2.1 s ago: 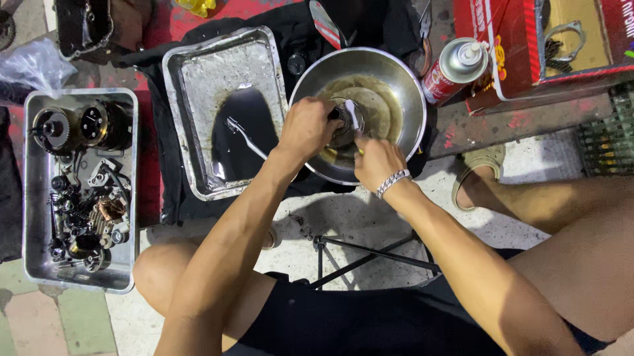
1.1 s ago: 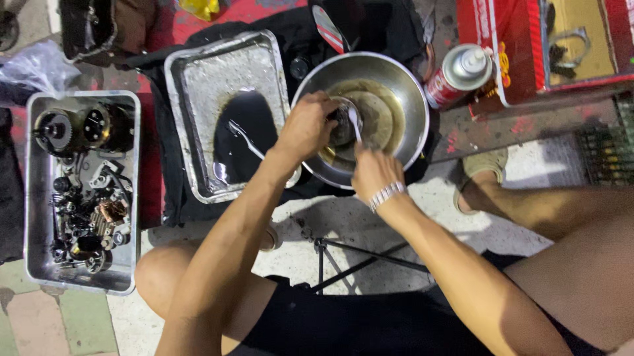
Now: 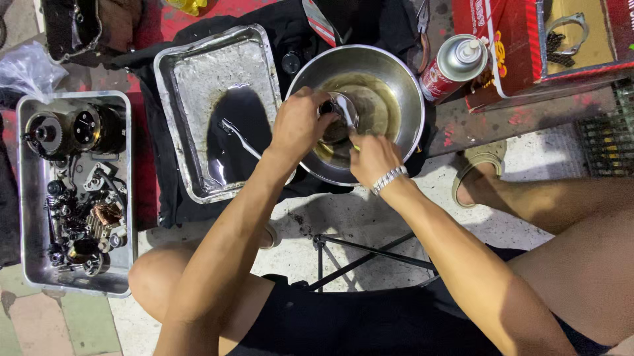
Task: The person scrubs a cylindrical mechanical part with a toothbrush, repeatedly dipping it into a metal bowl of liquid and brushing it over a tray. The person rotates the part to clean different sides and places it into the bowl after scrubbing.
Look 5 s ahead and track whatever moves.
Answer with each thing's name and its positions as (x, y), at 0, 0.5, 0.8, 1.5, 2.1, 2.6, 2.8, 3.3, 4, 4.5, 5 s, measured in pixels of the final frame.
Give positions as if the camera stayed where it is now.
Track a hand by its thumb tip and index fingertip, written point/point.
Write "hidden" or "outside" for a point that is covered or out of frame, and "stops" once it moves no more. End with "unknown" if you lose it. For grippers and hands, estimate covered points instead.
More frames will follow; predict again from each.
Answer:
toothbrush with green and white handle: (354, 134) (353, 134) (352, 130) (364, 137) (379, 122) (376, 128) (377, 143) (362, 146) (357, 146) (354, 133) (356, 153)
cylindrical metal part with shaft: (336, 117) (335, 121) (338, 124) (345, 124) stops
left hand: (333, 119)/(329, 99) (332, 122)/(333, 101) (332, 130)/(339, 109) (341, 128)/(352, 106) (343, 131)/(354, 108) (342, 131)/(353, 107) (341, 132)/(353, 109) (341, 128)/(349, 105) (343, 126)/(344, 103) (349, 128)/(339, 108) (349, 125)/(339, 101)
right hand: (354, 152)/(351, 135) (356, 158)/(354, 139) (354, 154)/(352, 135) (374, 156)/(365, 135) (391, 135)/(374, 126) (387, 145)/(372, 128) (381, 163)/(378, 147) (359, 172)/(363, 157) (350, 167)/(358, 150) (350, 157)/(355, 151) (348, 180)/(357, 164)

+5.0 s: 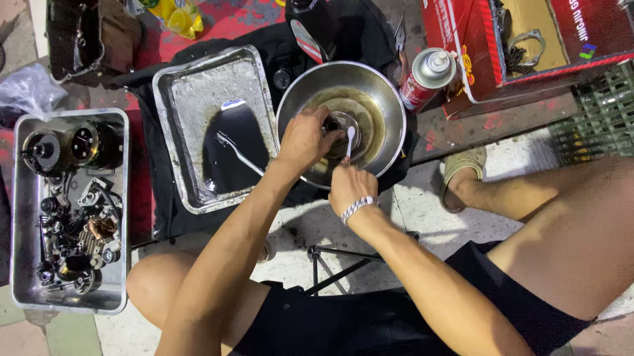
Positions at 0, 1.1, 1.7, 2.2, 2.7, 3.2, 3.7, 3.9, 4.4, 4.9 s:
toothbrush with green and white handle: (348, 159) (342, 160) (349, 150) (358, 146) (346, 157) (350, 156) (338, 149) (339, 158) (336, 159) (345, 141)
left hand: (340, 133)/(331, 111) (334, 124)/(322, 117) (336, 123)/(323, 116) (336, 126)/(325, 116) (338, 122)/(323, 115) (342, 119)/(321, 113) stops
right hand: (340, 185)/(348, 169) (339, 180)/(344, 157) (342, 168)/(350, 149) (351, 156)/(357, 137) (341, 180)/(347, 155) (347, 174)/(350, 153) (334, 180)/(338, 168) (338, 179)/(341, 166) (336, 181)/(341, 158) (338, 167)/(344, 155)

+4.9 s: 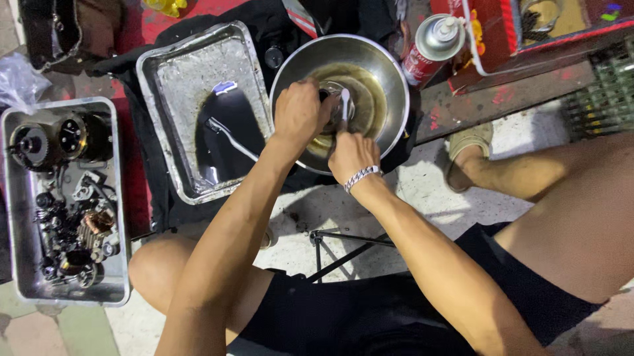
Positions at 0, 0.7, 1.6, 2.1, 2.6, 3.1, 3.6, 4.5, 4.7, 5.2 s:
toothbrush with green and white handle: (344, 125) (343, 119) (345, 130) (351, 135) (350, 145) (345, 133) (346, 139) (348, 144) (351, 131) (349, 144)
left hand: (339, 99)/(317, 97) (338, 101)/(317, 97) (337, 102)/(315, 101) (339, 98)/(317, 94) (338, 101)/(316, 94) (338, 104)/(322, 95) (338, 104)/(320, 104) (345, 104)/(326, 99) stops
right hand: (338, 152)/(343, 139) (339, 153)/(343, 150) (340, 160)/(344, 157) (344, 147)/(353, 133) (344, 165)/(351, 144) (337, 156)/(342, 141) (343, 157)/(347, 140) (343, 168)/(347, 163) (344, 158)/(347, 150) (343, 163)/(345, 153)

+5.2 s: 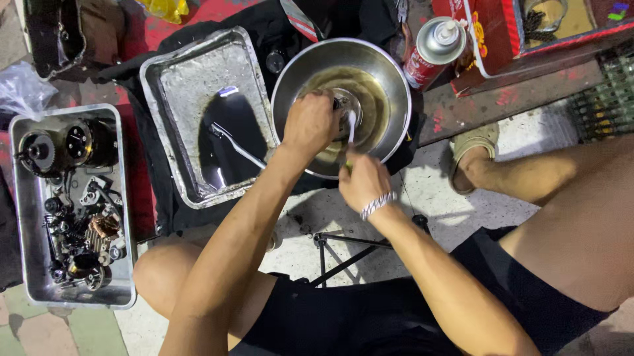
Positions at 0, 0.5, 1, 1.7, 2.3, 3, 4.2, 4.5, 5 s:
toothbrush with green and white handle: (351, 146) (347, 135) (347, 144) (358, 149) (305, 140) (347, 131) (350, 143) (344, 143) (342, 126)
cylindrical metal part with shaft: (342, 113) (342, 111) (340, 115) (340, 120) (351, 117) (360, 115) stops
left hand: (339, 112)/(328, 104) (344, 107)/(324, 103) (347, 106)/(320, 103) (359, 159)/(347, 167) (308, 153)/(306, 144) (353, 149)/(347, 130) (361, 170)/(349, 147) (349, 165)/(342, 143) (340, 144)/(343, 124)
right hand: (344, 165)/(346, 156) (339, 158)/(344, 154) (340, 165)/(344, 155) (351, 184)/(351, 155) (358, 121)/(348, 102) (363, 116)/(365, 98) stops

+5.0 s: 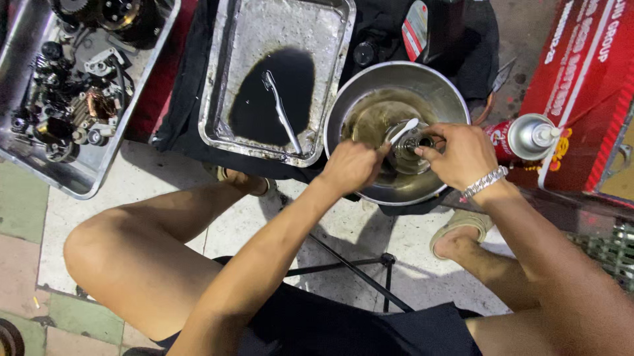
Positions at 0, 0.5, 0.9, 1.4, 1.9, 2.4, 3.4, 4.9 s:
toothbrush with green and white handle: (386, 144) (380, 156) (376, 166) (377, 177) (357, 163) (377, 155) (391, 156) (355, 156)
cylindrical metal part with shaft: (413, 146) (415, 143) (414, 142) (415, 143) (403, 142) (402, 142) (404, 125) (417, 139)
left hand: (373, 160)/(387, 142) (365, 180)/(373, 157) (366, 184)/(371, 167) (371, 195)/(372, 181) (356, 189)/(356, 166) (369, 185)/(374, 159) (385, 185)/(390, 157) (356, 175)/(355, 154)
right hand: (417, 151)/(424, 135) (421, 148)/(427, 130) (420, 146)/(429, 128) (417, 155)/(427, 132) (438, 131)/(432, 132) (436, 132)/(433, 131) (435, 127)/(428, 145) (429, 158)/(440, 137)

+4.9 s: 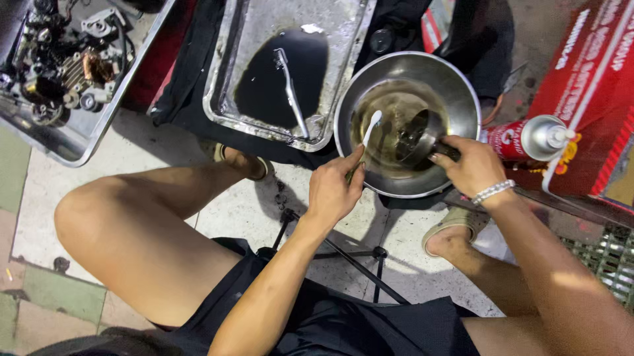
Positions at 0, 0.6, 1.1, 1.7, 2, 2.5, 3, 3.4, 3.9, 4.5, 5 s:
toothbrush with green and white handle: (362, 148) (386, 154) (370, 163) (341, 126) (337, 122) (343, 121) (336, 95) (339, 81) (342, 72) (341, 70) (341, 79)
cylindrical metal part with shaft: (421, 138) (425, 148) (424, 148) (403, 127) (375, 128) (399, 132) (444, 129) (439, 113) (448, 117) (432, 150) (427, 141)
round metal bowl: (407, 125) (407, 125) (407, 125) (412, 123) (416, 126) (415, 132) (407, 119) (402, 113) (403, 112) (406, 113) (411, 115)
left hand: (361, 169)/(362, 146) (377, 172)/(388, 155) (360, 173)/(375, 165) (340, 142)/(343, 124) (338, 136)/(341, 118) (341, 136)/(342, 116) (340, 122)/(330, 117) (340, 108)/(328, 103) (343, 104)/(332, 102) stops
right hand: (432, 158)/(444, 139) (446, 162)/(443, 144) (448, 159)/(445, 141) (420, 140)/(425, 122) (399, 142)/(400, 120) (422, 148)/(422, 131) (464, 153)/(465, 133) (478, 115)/(467, 96) (486, 103)/(461, 91) (458, 140)/(434, 129) (433, 160)/(430, 148)

